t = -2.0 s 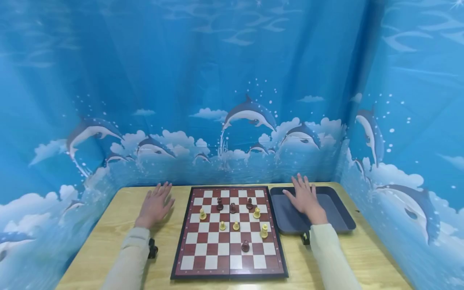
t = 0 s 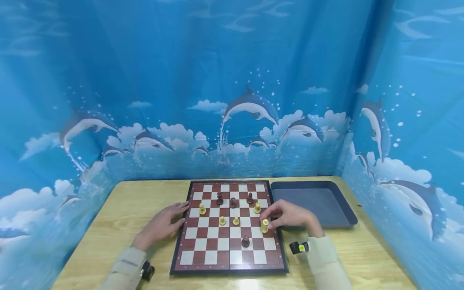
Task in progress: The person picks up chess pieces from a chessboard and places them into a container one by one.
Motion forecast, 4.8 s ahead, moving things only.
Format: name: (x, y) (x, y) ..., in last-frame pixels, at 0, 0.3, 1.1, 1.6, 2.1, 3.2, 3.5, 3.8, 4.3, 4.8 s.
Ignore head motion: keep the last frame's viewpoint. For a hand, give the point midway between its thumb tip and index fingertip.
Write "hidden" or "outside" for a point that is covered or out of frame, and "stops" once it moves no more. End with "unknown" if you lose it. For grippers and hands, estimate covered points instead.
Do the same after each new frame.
tall cream chess piece: (265, 226) (264, 225) (264, 226) (262, 219) (264, 218) (271, 209) (275, 208) (278, 206) (281, 204) (284, 202)
right hand: (264, 224) (263, 225) (264, 226) (264, 222) (263, 217) (270, 205) (273, 205) (275, 203) (280, 201) (284, 199)

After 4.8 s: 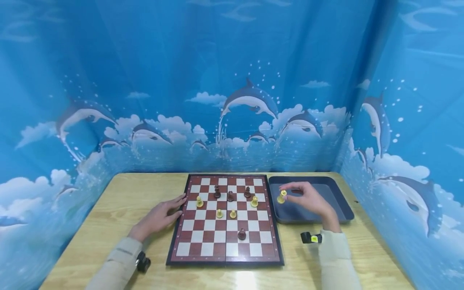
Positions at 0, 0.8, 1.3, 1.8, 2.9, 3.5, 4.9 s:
tall cream chess piece: (282, 197) (287, 195) (290, 195) (295, 196) (304, 197) stops
right hand: (281, 194) (286, 193) (291, 192) (294, 193) (303, 194) (304, 194) (270, 188)

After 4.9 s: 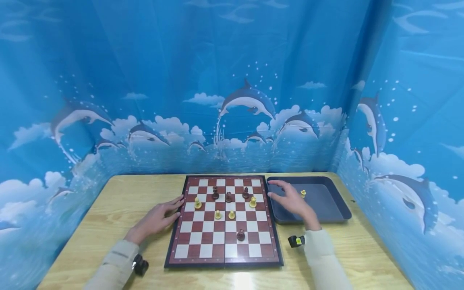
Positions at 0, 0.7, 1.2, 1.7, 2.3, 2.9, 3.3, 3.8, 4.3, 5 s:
short cream chess piece: (252, 202) (252, 202) (252, 203) (253, 203) (254, 204) (255, 207) (258, 201) (261, 199) (270, 194) (287, 191)
right hand: (268, 188) (254, 197) (253, 203) (254, 203) (253, 206) (255, 206) (256, 201) (260, 198) (271, 193) (288, 190)

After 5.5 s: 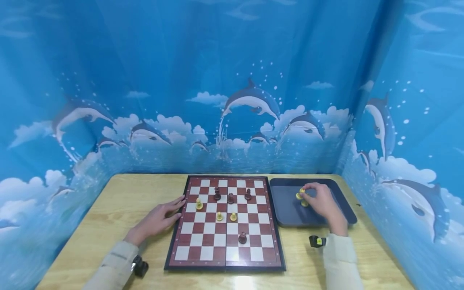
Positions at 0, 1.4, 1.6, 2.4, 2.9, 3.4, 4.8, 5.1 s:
short cream chess piece: (300, 194) (309, 195) (310, 196) (313, 200) stops
right hand: (301, 192) (310, 192) (311, 194) (314, 194) (309, 190) (296, 193) (238, 232) (234, 241)

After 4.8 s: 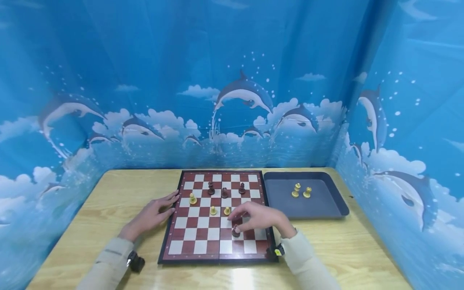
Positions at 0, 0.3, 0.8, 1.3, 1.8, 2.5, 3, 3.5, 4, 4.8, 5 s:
dark brown chess pawn: (236, 231) (236, 231) (236, 229) (236, 229) (236, 230) (231, 228) (236, 215) (253, 201) (267, 195) (281, 188) (283, 188)
right hand: (231, 227) (227, 235) (228, 239) (226, 237) (233, 235) (231, 229) (233, 216) (251, 202) (263, 196) (279, 190) (283, 188)

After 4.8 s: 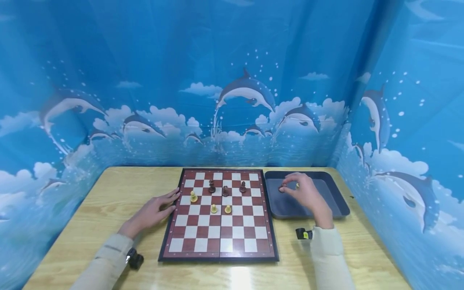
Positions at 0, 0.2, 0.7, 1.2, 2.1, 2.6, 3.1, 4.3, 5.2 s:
right hand: (281, 189) (284, 187) (289, 187) (286, 190) (284, 193) (284, 192) (283, 187) (243, 187) (239, 187)

